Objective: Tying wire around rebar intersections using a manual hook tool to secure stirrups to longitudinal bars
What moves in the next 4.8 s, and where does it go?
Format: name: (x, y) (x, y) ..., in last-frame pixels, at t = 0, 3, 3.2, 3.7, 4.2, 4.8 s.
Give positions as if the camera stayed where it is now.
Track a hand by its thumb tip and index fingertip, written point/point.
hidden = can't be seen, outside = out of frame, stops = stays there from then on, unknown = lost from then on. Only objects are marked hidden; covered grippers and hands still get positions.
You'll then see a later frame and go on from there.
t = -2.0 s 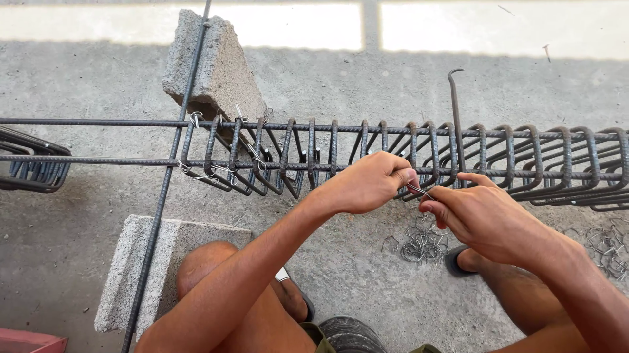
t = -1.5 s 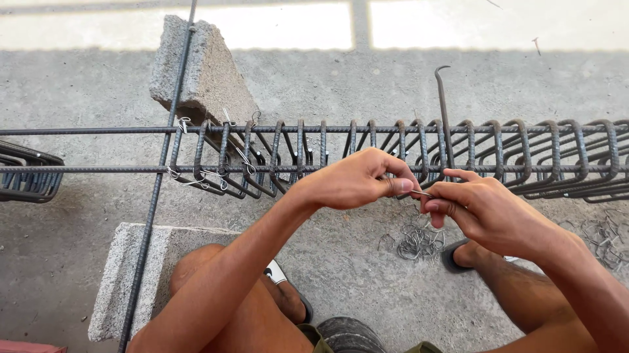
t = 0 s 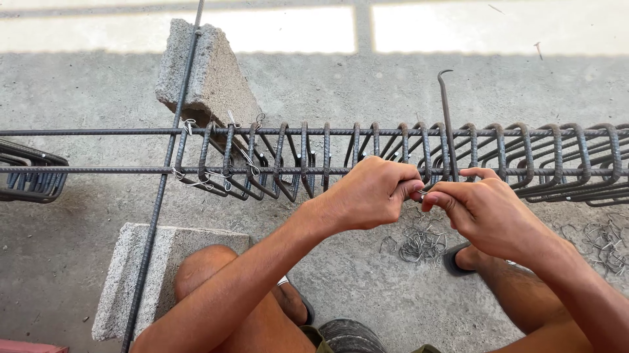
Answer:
short piece of tie wire: (423, 194) (411, 160) (395, 173) (394, 189) (398, 184) (401, 172)
left hand: (411, 191)/(408, 203) (216, 337)/(221, 333) (209, 259)/(215, 256) (384, 183)/(375, 204) (388, 176)/(387, 208) (390, 164)/(390, 191)
right hand: (430, 200)/(430, 211) (437, 177)/(440, 192) (426, 184)/(424, 196) (407, 193)/(413, 199) (408, 186)/(412, 183) (413, 160)/(430, 165)

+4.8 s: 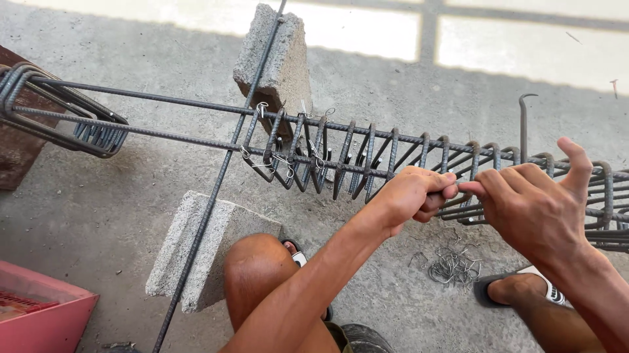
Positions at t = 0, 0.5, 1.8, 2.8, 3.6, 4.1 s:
short piece of tie wire: (458, 183) (447, 174) (375, 144) hidden (359, 125) (358, 132)
left hand: (450, 174)/(447, 199) (425, 159)/(422, 187) (345, 109)/(347, 116) (343, 109)/(347, 113) (356, 101)/(367, 99) (359, 142)/(349, 114)
right hand: (471, 174)/(488, 182) (485, 184)/(476, 176) (393, 156)/(405, 163) (359, 133)/(370, 137) (368, 129)/(374, 131) (366, 128)/(370, 132)

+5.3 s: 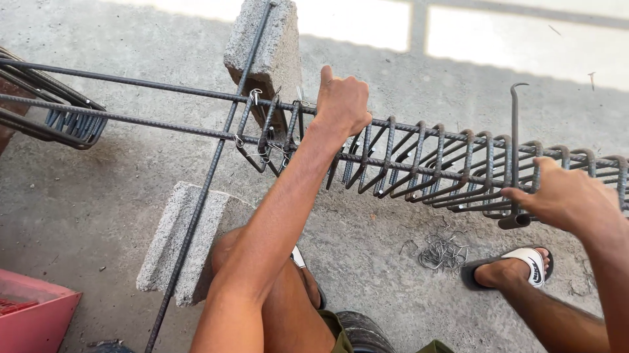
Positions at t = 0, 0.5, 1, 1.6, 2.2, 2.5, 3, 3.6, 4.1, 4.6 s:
metal rebar tying hook tool: (515, 154) (515, 151) (519, 147) (379, 204) (343, 202) (344, 193) (341, 188) (353, 186) stops
left hand: (353, 99)/(351, 111) (349, 103)/(344, 103) (349, 107)/(344, 103) (365, 121)/(349, 107) (367, 124)/(348, 107) (369, 124)/(351, 104) (369, 121)/(357, 104) stops
right hand: (506, 193)/(546, 167) (513, 209)/(526, 189) (531, 202)/(515, 187) (400, 240)/(370, 224) (349, 241)/(329, 228) (344, 233)/(330, 220) (330, 232)/(328, 222) (344, 226)/(343, 216) (347, 225)/(346, 215) (347, 228)/(351, 212)

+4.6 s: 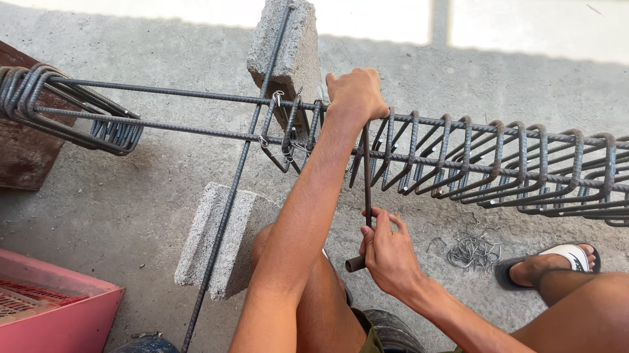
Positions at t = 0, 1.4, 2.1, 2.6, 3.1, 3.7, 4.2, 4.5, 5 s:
metal rebar tying hook tool: (368, 186) (379, 183) (397, 175) (395, 167) (392, 163) (389, 169) (398, 175) (398, 178) (401, 182)
left hand: (382, 112)/(369, 99) (381, 112)/(371, 98) (387, 108)/(380, 101) (401, 105)/(381, 106) (375, 95)/(379, 100) (383, 89)/(370, 98) (379, 83)/(368, 94) (368, 90)/(364, 92) (365, 92)/(363, 98)
right hand: (364, 228)/(368, 212) (376, 232)/(368, 216) (421, 245)/(425, 229) (396, 266)/(425, 220) (406, 255)/(423, 194) (391, 257)/(413, 192) (396, 268)/(413, 205) (392, 272)/(409, 213) (461, 253)/(399, 209)

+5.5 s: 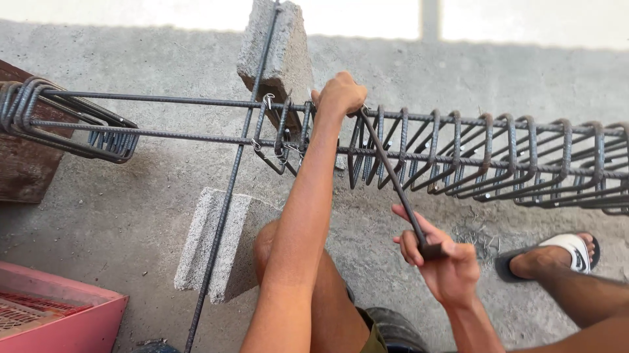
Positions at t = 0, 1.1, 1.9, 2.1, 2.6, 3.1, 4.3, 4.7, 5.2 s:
metal rebar tying hook tool: (395, 179) (376, 144) (343, 156) (343, 156) (341, 159) (340, 162) (343, 159) (348, 158) (348, 152)
left hand: (357, 95)/(357, 103) (357, 131)/(351, 138) (332, 72)/(331, 84) (320, 69)/(307, 52) (329, 55)/(297, 32) (331, 61)/(305, 41) (330, 65)/(308, 47) (332, 67)/(315, 61) (332, 67)/(318, 65)
right hand: (445, 247)/(394, 209) (384, 173)/(374, 159) (330, 213)/(343, 178) (333, 216)/(343, 181) (339, 217)/(348, 184) (337, 221)/(349, 187) (330, 227)/(349, 189) (334, 223)/(348, 188) (335, 207)/(343, 178)

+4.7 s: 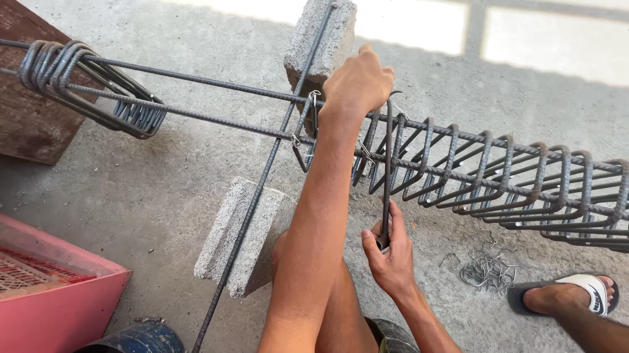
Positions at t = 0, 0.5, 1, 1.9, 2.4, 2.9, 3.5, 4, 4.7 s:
metal rebar tying hook tool: (388, 167) (390, 161) (409, 158) outside outside outside outside outside outside
left hand: (387, 70)/(368, 61) (388, 71)/(372, 65) (394, 70)/(383, 86) (425, 251)/(419, 251) (451, 256)/(456, 252) (445, 252)/(450, 248) (445, 254)/(446, 253) (474, 290)/(478, 292) (608, 191)/(616, 177)
right hand: (366, 232)/(384, 198) (371, 217)/(380, 187) (391, 231)/(402, 193) (585, 231)/outside (587, 247)/outside (580, 244)/outside (576, 244)/outside (628, 227)/outside (610, 219)/(565, 227)

